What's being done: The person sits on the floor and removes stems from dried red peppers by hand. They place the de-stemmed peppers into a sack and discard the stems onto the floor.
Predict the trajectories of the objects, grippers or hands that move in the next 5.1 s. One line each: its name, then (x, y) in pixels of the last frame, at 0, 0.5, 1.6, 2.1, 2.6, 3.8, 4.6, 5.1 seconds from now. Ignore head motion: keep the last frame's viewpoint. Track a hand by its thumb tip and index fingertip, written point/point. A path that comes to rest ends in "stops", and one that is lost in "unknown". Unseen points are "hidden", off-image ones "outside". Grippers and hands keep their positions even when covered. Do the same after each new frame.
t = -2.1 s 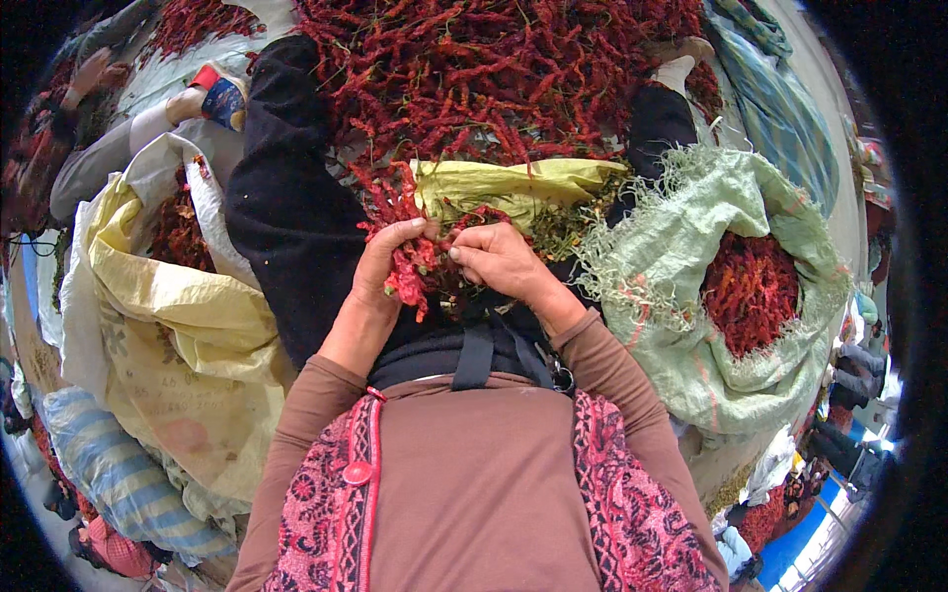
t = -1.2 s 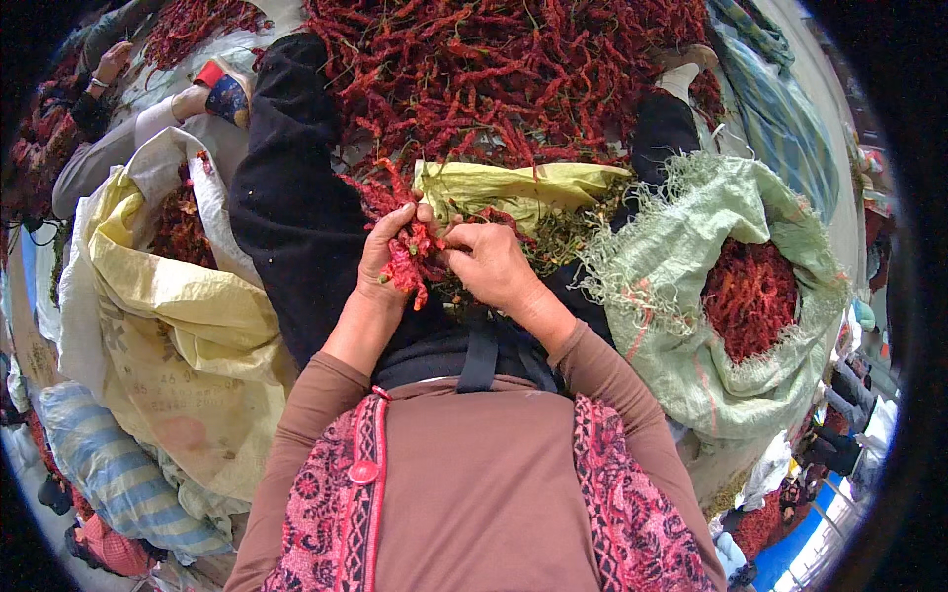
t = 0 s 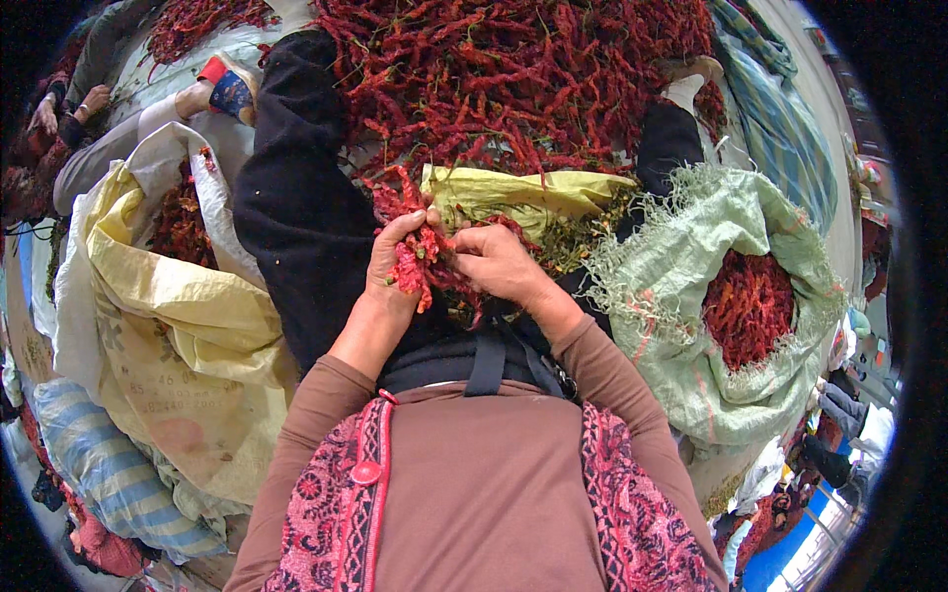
bunch of dried red peppers: (416, 255) (412, 254) (433, 256) (432, 247) (434, 243) (447, 210) (492, 244) (605, 237)
left hand: (416, 212)/(426, 202) (415, 203)/(424, 212) (445, 223)/(461, 210) (452, 225)/(454, 209) (459, 231)/(456, 215) (467, 236)/(454, 199) (450, 237)/(448, 193) (432, 237)/(431, 224)
right hand: (456, 262)/(453, 262) (432, 338)/(433, 344) (465, 242)/(466, 226) (479, 200)/(478, 199) (507, 228)/(496, 233) (435, 235)/(442, 204) (499, 189)/(465, 203) (619, 189)/(564, 205)

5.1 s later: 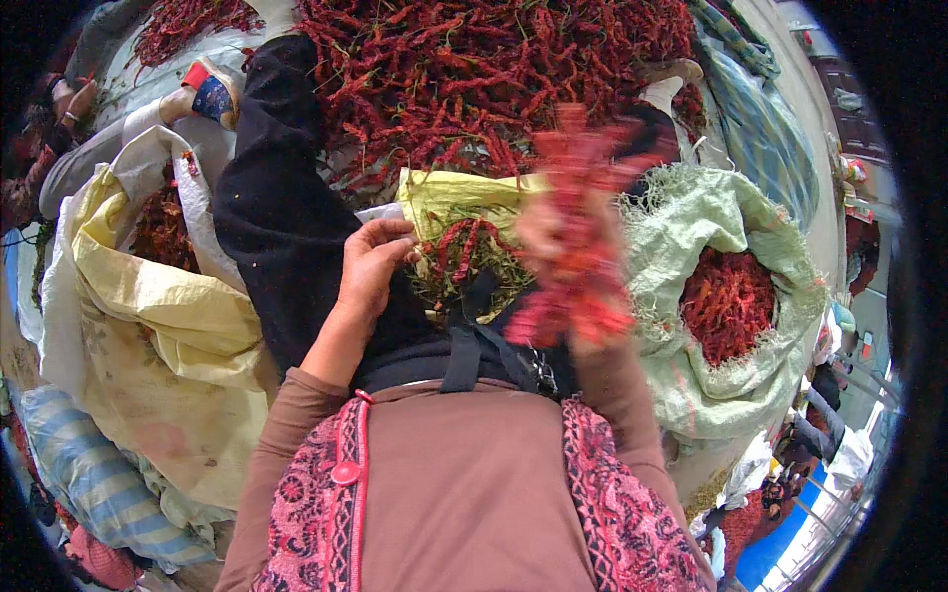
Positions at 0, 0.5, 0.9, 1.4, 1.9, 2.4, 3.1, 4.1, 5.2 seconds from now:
bunch of dried red peppers: (581, 237) (736, 337) (739, 319) hidden hidden hidden hidden hidden hidden
left hand: (411, 239)/(410, 227) (416, 246)/(418, 237) (408, 241)/(410, 232) (394, 237)/(398, 228) (414, 277)/(418, 273) (419, 266)/(422, 256) (438, 277)/(439, 272) (437, 283)/(444, 268) (420, 244)/(423, 236)
right hand: (595, 190)/(540, 206) (765, 325)/(749, 291) (766, 317)/(762, 310) (644, 259)/(644, 243) (456, 244)/(460, 239) (455, 260)/(458, 258) (475, 254)/(469, 260) (452, 267)/(451, 271) (456, 264)/(449, 256)

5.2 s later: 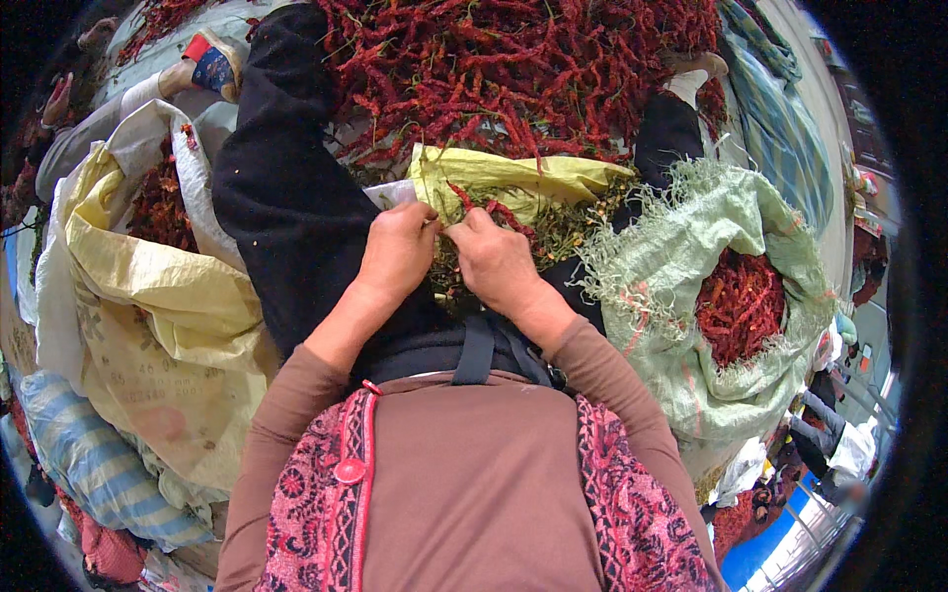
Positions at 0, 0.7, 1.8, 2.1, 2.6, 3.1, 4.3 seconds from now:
left hand: (429, 224)/(432, 216) (435, 239)/(434, 232) (453, 249)/(443, 240) (457, 260)/(454, 257) (156, 193)/(150, 192) (146, 158)/(141, 162) (450, 243)/(448, 234)
right hand: (466, 247)/(459, 239) (448, 229)/(447, 235) (467, 248)/(467, 245) (473, 257)/(477, 255) (492, 242)/(488, 231) (485, 256)/(482, 249) (480, 261)/(485, 252)

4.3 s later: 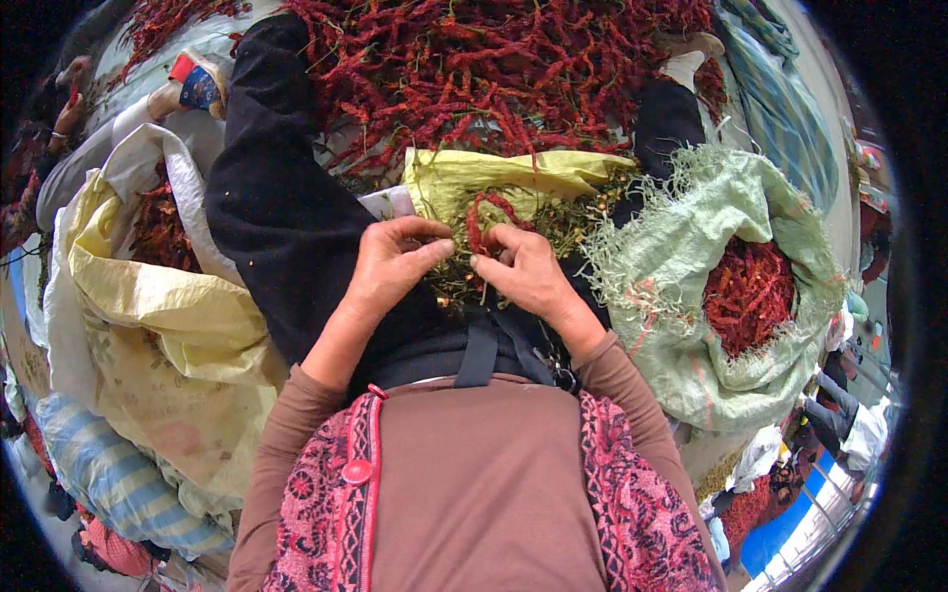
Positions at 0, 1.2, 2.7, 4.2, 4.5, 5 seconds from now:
handful of long red peppers: (477, 225) (423, 248) (426, 267) (330, 277) (370, 238) (365, 239)
pile of green pepper stems: (551, 229) (551, 229) (551, 229) (529, 232) (585, 220) (603, 204)
left hand: (447, 247)/(444, 237) (428, 235)/(431, 209) (461, 249)/(463, 245) (335, 256)/(332, 247) (383, 221)/(384, 207) (392, 224)/(382, 220)
right hand: (478, 263)/(483, 253) (485, 237)/(475, 245) (463, 239)/(465, 231) (443, 269)/(414, 251) (554, 265)/(544, 261) (572, 253)/(563, 245)

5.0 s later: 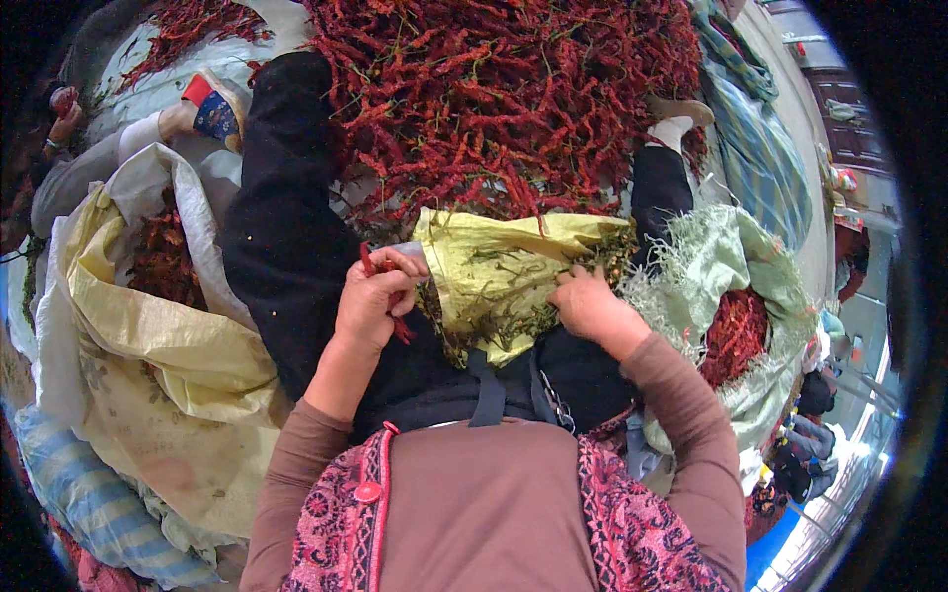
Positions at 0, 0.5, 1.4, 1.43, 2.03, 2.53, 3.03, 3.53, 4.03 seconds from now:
handful of long red peppers: (385, 293) (400, 254) (416, 202) (417, 202) (400, 187) (434, 194) (426, 194) (456, 221) (462, 240)
pile of green pepper stems: (600, 263) (603, 220) stops
left hand: (411, 279)/(403, 275) (430, 246)/(431, 237) (437, 172)/(437, 173) (436, 171)/(436, 172) (432, 176)/(430, 172) (461, 196)/(454, 198) (448, 199)/(449, 204) (472, 233)/(475, 227) (476, 248)/(483, 248)
right hand: (567, 306)/(558, 298) (488, 167)/(488, 154) (460, 193)/(459, 191) (460, 193)/(459, 193) (462, 208)/(471, 207) (464, 229)/(465, 227) (475, 225)/(466, 238) (468, 258)/(458, 246) (487, 233)/(491, 234)

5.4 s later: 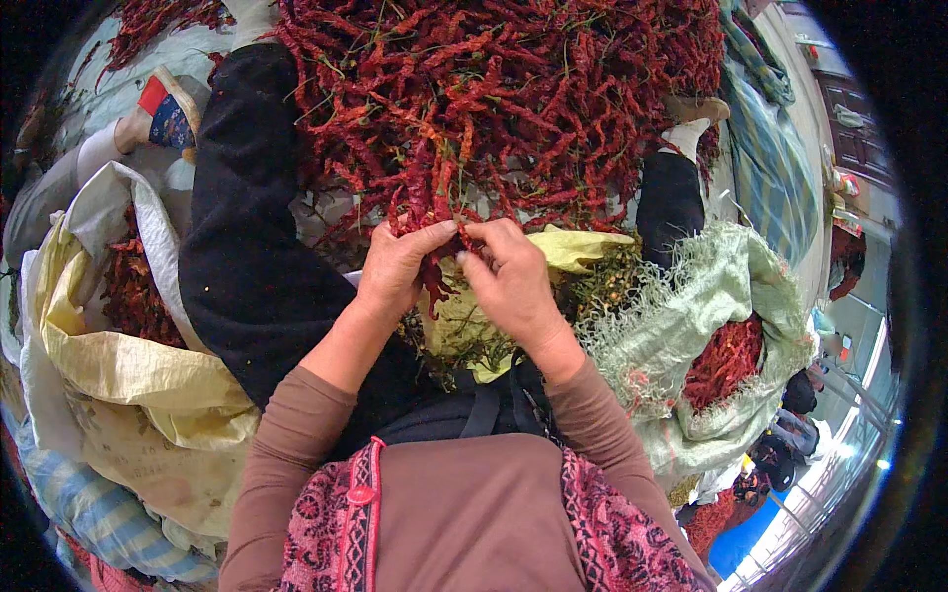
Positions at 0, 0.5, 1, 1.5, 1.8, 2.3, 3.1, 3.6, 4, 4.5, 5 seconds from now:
handful of long red peppers: (424, 225) (431, 218) (412, 220) (424, 226) (427, 233) (422, 219) (416, 210) (433, 234) (433, 237) (429, 232) (452, 274)
left hand: (451, 223)/(448, 213) (454, 233)/(455, 226) (437, 231)/(438, 224) (444, 242)/(447, 236) (457, 268)/(456, 242) (442, 254)/(443, 235) (423, 237)/(421, 234) (459, 258)/(457, 243) (450, 234)/(457, 231) (447, 235)/(449, 235) (473, 295)/(476, 272)
right hand: (470, 249)/(475, 232) (463, 196)/(465, 197) (548, 214)/(547, 233) (450, 170)/(467, 182) (456, 163)/(474, 171) (499, 189)/(515, 190) (531, 182)/(528, 186) (476, 282)/(487, 276) (476, 286)/(480, 286) (448, 374)/(437, 368) (469, 268)/(455, 260)

